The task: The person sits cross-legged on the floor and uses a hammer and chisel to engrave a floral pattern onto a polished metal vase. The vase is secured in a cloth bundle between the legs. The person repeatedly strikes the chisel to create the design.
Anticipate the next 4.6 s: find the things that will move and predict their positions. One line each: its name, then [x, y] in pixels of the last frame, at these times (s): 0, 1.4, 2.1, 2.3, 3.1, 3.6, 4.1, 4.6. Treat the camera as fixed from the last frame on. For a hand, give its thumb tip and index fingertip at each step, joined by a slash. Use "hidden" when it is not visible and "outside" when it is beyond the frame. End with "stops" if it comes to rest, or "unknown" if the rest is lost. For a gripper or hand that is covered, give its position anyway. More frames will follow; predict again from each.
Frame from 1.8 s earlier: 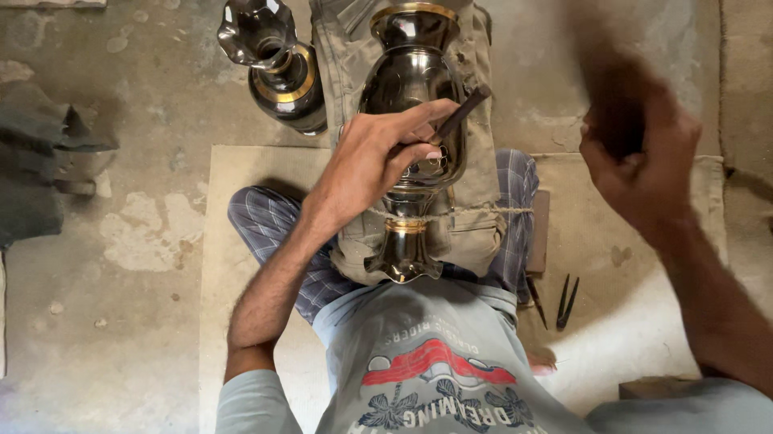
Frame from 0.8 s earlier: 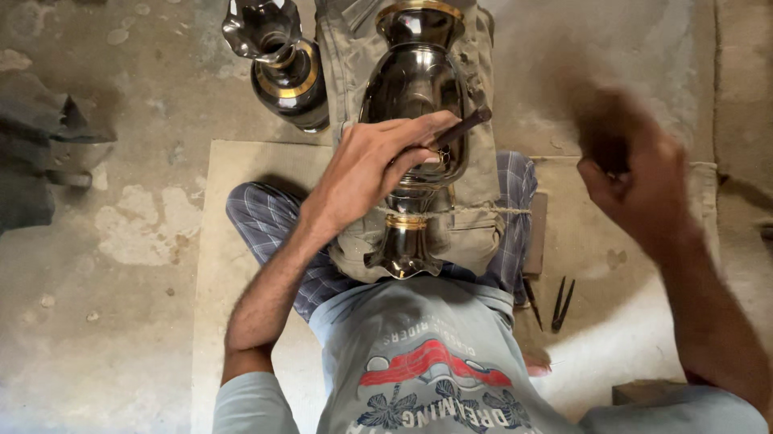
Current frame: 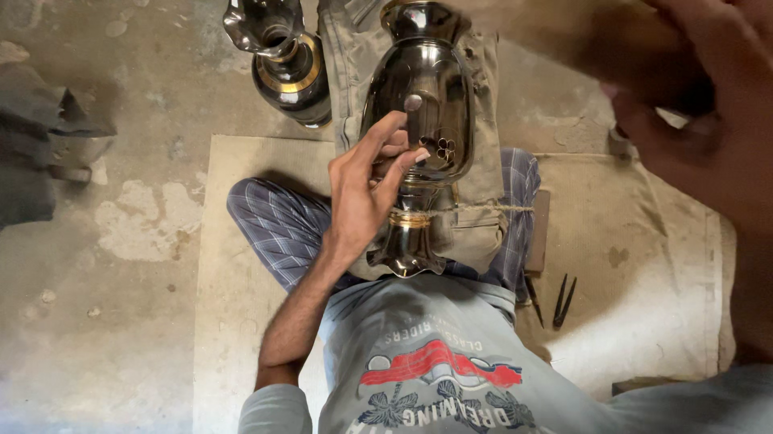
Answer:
dark metal chisel: [414, 124] [412, 120] [426, 101] [430, 100] [442, 109] [448, 116] [461, 126] [466, 143]
wooden mallet stick: [604, 42] [535, 69] [576, 36] [596, 41] [539, 63] [545, 77] [567, 100] [572, 136]
left hand: [416, 154]/[404, 114] [420, 148]/[400, 106] [426, 141]/[415, 90] [429, 142]/[422, 87] [435, 146]/[433, 94] [434, 153]/[439, 99] [438, 159]/[453, 109] [439, 164]/[466, 125]
right hand: [619, 83]/[649, 1] [630, 100]/[589, 27] [618, 89]/[609, 22] [608, 90]/[595, 22] [613, 114]/[602, 33] [616, 125]/[608, 43] [611, 143]/[632, 85] [611, 152]/[631, 117]

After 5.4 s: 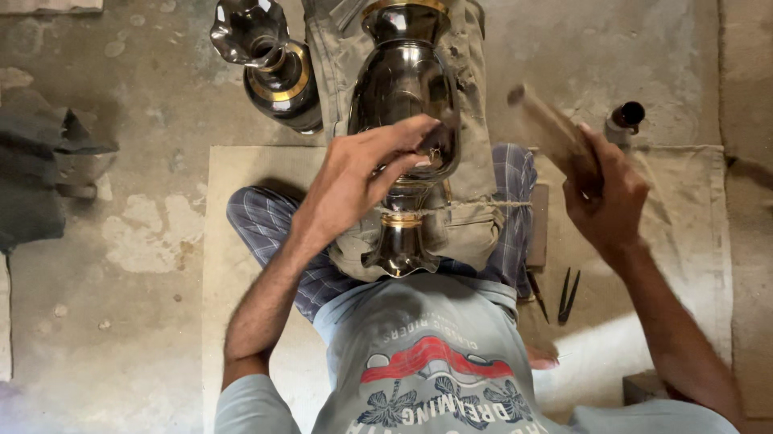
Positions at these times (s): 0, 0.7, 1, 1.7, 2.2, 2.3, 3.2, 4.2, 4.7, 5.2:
dark metal chisel: [435, 137] [425, 131] [418, 127] [398, 129] [398, 130] [402, 139] [421, 134] [419, 137] [403, 143] [396, 140]
wooden mallet stick: [560, 142] [556, 98] [567, 63] [534, 81] [580, 60] [528, 103] [534, 94] [562, 154] [593, 104] [536, 109]
left hand: [422, 163]/[434, 120] [416, 160]/[416, 112] [411, 156]/[404, 114] [409, 154]/[391, 113] [410, 154]/[390, 117] [410, 154]/[391, 120] [413, 158]/[413, 116] [412, 158]/[416, 120] [402, 164]/[391, 125] [408, 161]/[388, 122]
right hand: [569, 163]/[588, 123] [620, 129]/[633, 70] [604, 111]/[601, 27] [621, 118]/[583, 44] [606, 129]/[602, 44] [626, 120]/[594, 51] [605, 129]/[608, 54] [562, 168]/[584, 126] [600, 128]/[595, 87] [633, 126]/[586, 69]

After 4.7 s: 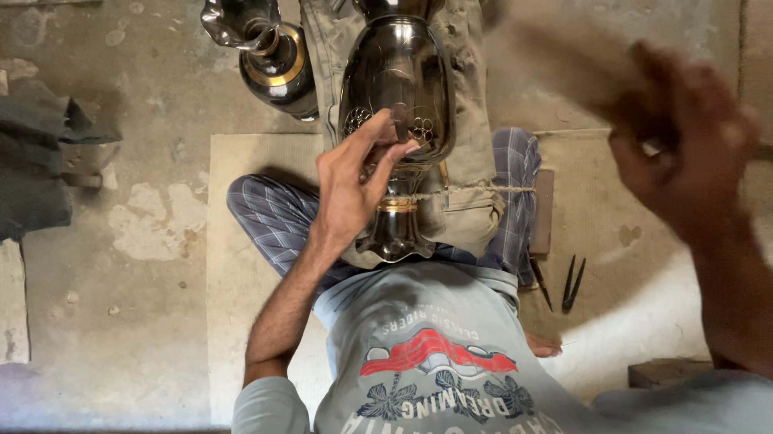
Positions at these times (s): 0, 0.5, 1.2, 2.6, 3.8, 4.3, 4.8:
dark metal chisel: [401, 128] [394, 124] [397, 136] [302, 54] [448, 91] [432, 88] [444, 104]
wooden mallet stick: [598, 82] [536, 89] [519, 104] [489, 83] [521, 97] [567, 54] [556, 73]
polished dark metal vase with engraved flowers: [397, 108] [397, 108] [397, 108] [399, 95] stops
left hand: [401, 149]/[388, 109] [406, 146]/[385, 106] [402, 149]/[392, 136] [320, 21]/outside [425, 124]/[441, 72] [417, 120]/[421, 64] [423, 129]/[439, 83]
right hand: [606, 108]/[599, 64] [639, 105]/[588, 44] [625, 111]/[564, 60] [427, 139]/[449, 72] [557, 136]/[568, 84] [620, 87]/[627, 23] [617, 108]/[617, 64]

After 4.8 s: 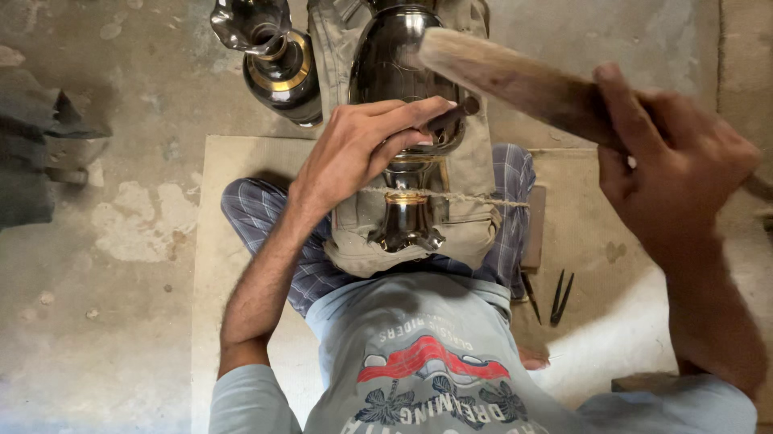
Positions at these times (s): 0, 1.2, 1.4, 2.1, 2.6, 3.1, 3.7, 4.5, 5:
dark metal chisel: [448, 118] [400, 103] [413, 103] [445, 113] [470, 134] [474, 125] [474, 139] [479, 106] [454, 91]
wooden mallet stick: [556, 94] [505, 56] [497, 59] [546, 95] [566, 146] [518, 150] [541, 167] [620, 107] [645, 63]
left hand: [426, 141]/[445, 97] [411, 129]/[392, 89] [412, 131]/[401, 88] [431, 137]/[444, 88] [431, 151]/[469, 121] [438, 139]/[479, 109] [427, 140]/[480, 124] [444, 136]/[479, 85] [431, 128]/[445, 70]
right hand: [611, 131]/[615, 89] [594, 90]/[564, 25] [600, 76]/[567, 18] [612, 125]/[626, 66] [578, 166]/[594, 141] [531, 202]/[549, 148] [531, 207]/[557, 171] [608, 151]/[634, 110] [614, 108]/[641, 48]

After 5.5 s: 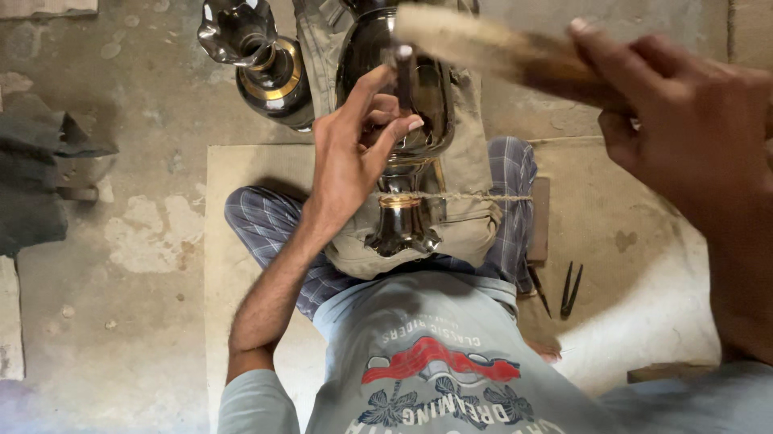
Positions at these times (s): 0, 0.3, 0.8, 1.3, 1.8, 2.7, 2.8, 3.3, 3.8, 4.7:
dark metal chisel: [405, 84] [397, 93] [406, 87] [430, 88] [463, 113] [469, 146] [469, 151] [473, 122] [472, 160] [479, 138]
wooden mallet stick: [537, 63] [596, 32] [543, 33] [615, 54] [621, 95] [579, 167] [623, 188] [496, 161] [629, 230] [589, 164]
left hand: [413, 121]/[393, 66] [409, 126]/[384, 77] [413, 126]/[399, 74] [423, 130]/[424, 71] [432, 141]/[459, 91] [424, 157]/[464, 132] [423, 159]/[467, 133] [440, 137]/[484, 103] [419, 134]/[477, 136] [436, 134]/[484, 119]
right hand: [616, 103]/[587, 35] [611, 65]/outside [605, 81]/[608, 4] [607, 95]/[618, 24] [582, 127]/[603, 86] [547, 174]/[578, 148] [543, 177]/[580, 154] [512, 212]/[523, 161] [529, 190]/[563, 179] [535, 194]/[585, 164]

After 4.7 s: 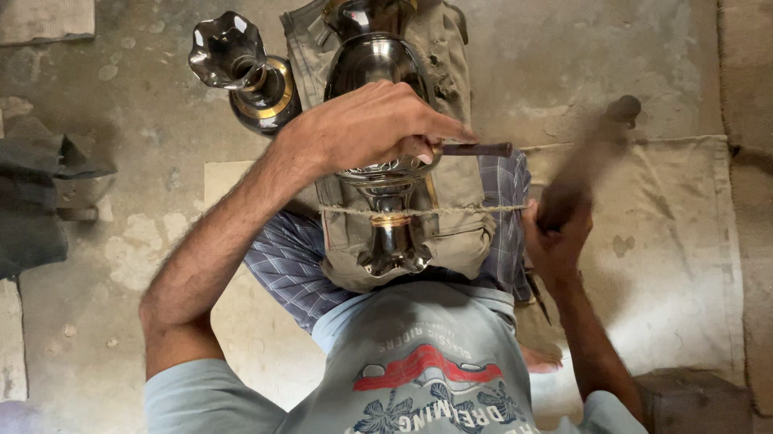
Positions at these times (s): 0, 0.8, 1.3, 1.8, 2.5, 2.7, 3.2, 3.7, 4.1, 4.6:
dark metal chisel: [471, 149] [463, 112] [445, 89] [412, 90] [379, 102] [376, 107] [380, 113] [409, 95] [425, 95] [448, 109]
wooden mallet stick: [582, 171] [633, 92] [581, 77] [567, 39] [495, 25] [476, 22] [438, 53] [497, 22] [587, 39] [589, 64]
left hand: [428, 147]/[475, 131] [433, 146]/[460, 93] [423, 127]/[431, 76] [413, 134]/[403, 82] [402, 132]/[369, 92] [403, 134]/[367, 95] [401, 137]/[366, 95] [414, 136]/[398, 85] [417, 138]/[416, 82] [422, 146]/[438, 93]
right hand: [530, 202]/[578, 171] [576, 163]/[609, 116] [572, 125]/[592, 63] [569, 83]/outside [573, 66]/outside [584, 55]/outside [549, 54]/[528, 9] [574, 70]/outside [567, 90]/[578, 13] [556, 132]/[575, 87]

